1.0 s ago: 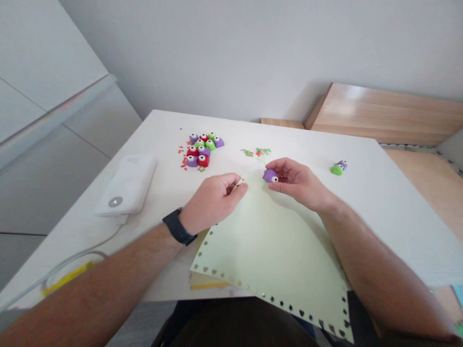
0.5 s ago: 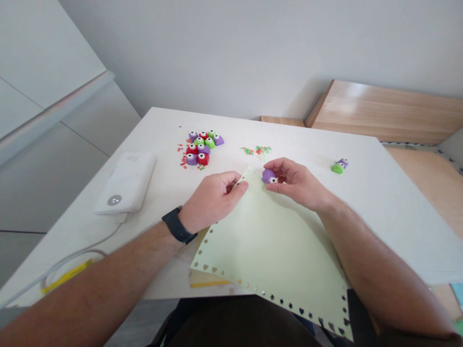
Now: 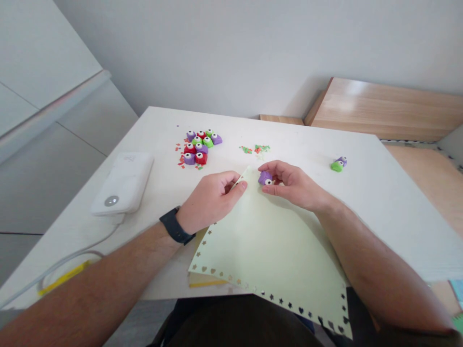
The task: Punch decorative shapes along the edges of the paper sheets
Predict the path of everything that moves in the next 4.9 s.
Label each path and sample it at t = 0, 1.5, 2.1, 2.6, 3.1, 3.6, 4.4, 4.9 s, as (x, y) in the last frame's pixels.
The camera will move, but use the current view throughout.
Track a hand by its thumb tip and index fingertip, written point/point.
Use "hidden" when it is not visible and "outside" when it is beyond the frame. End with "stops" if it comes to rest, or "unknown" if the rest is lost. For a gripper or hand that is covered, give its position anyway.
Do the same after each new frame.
right hand: (263, 189)/(259, 172) (263, 188)/(259, 176) (263, 188)/(258, 177) (262, 188)/(259, 178) (262, 189)/(259, 179) stops

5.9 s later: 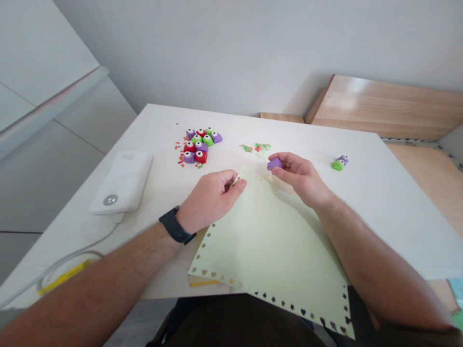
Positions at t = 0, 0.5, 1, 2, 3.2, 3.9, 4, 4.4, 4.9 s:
purple craft punch: (274, 165) (282, 156) (285, 151) (277, 165) (284, 152) (305, 151) (310, 150) (323, 156) hidden
left hand: (245, 182)/(229, 194) (245, 183)/(233, 195) (246, 183)/(233, 196) (247, 186)/(236, 198) (247, 185)/(237, 198) (247, 186)/(237, 199) (247, 186)/(237, 199) (247, 187)/(238, 199) (247, 186)/(233, 198)
right hand: (271, 169)/(270, 161) (279, 162)/(278, 149) (284, 156)/(287, 146) (281, 150)/(271, 166) (292, 136)/(281, 152) (307, 139)/(304, 150) (313, 140)/(309, 150) (324, 150)/(323, 153) (298, 150)/(299, 147)

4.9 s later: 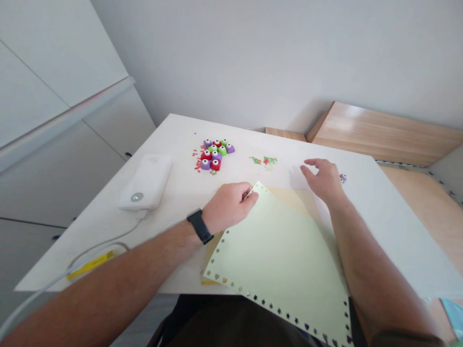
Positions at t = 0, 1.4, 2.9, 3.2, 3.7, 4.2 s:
red craft punch: (216, 165) (272, 169) (283, 186) (282, 186) (281, 187) (278, 192)
right hand: (303, 166)/(304, 163) (274, 166)/(277, 164) (286, 190)/(281, 181) (287, 188)/(281, 181) (284, 192)/(279, 181) (280, 195)/(272, 186)

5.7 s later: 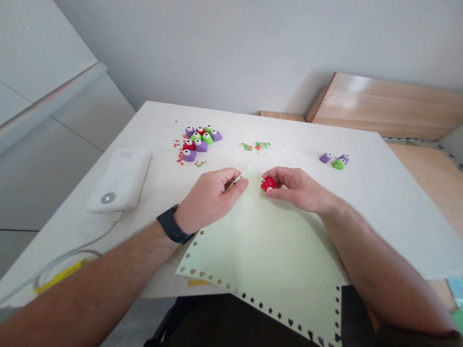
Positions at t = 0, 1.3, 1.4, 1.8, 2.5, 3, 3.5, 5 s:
red craft punch: (268, 183) (269, 182) (269, 182) (270, 182) (271, 181) (269, 179) (272, 176) (284, 179)
right hand: (266, 194)/(263, 185) (266, 194)/(263, 185) (265, 193)/(263, 185) (265, 194)/(264, 185) (270, 190)/(263, 180) (267, 188)/(262, 179) (270, 183)/(266, 178) (269, 183)/(267, 185)

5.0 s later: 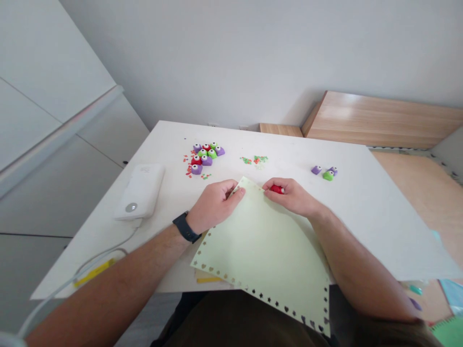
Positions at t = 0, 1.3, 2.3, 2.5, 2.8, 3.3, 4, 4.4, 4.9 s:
pale green paper sheet: (263, 249) (262, 250) (266, 254) (267, 254) (259, 251) (263, 251) (266, 239) (263, 242) (256, 239)
red craft punch: (278, 190) (273, 192) (272, 194) (272, 194) (274, 192) (274, 194) (279, 186) (279, 179) (271, 179)
left hand: (244, 191)/(232, 201) (257, 202)/(254, 204) (260, 207)/(257, 203) (259, 207)/(254, 204) (250, 201)/(250, 196) (253, 174)/(249, 174) unknown
right hand: (265, 193)/(264, 195) (260, 195)/(261, 197) (259, 197)/(259, 199) (260, 198)/(260, 199) (262, 195)/(262, 197) (265, 197)/(263, 198) (270, 189)/(268, 191) (278, 180)/(269, 176) (270, 185)/(267, 176)

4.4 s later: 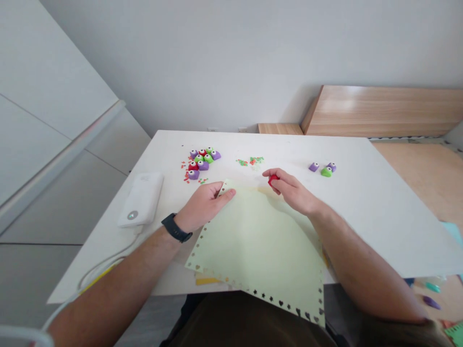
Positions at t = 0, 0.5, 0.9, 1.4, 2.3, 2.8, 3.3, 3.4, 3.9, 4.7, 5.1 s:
red craft punch: (273, 179) (265, 180) (263, 184) (260, 189) (258, 196) stops
right hand: (272, 181)/(264, 177) (263, 186)/(261, 177) (261, 191)/(258, 179) (258, 195)/(254, 184) (256, 204)/(251, 193) (255, 204)/(252, 197) stops

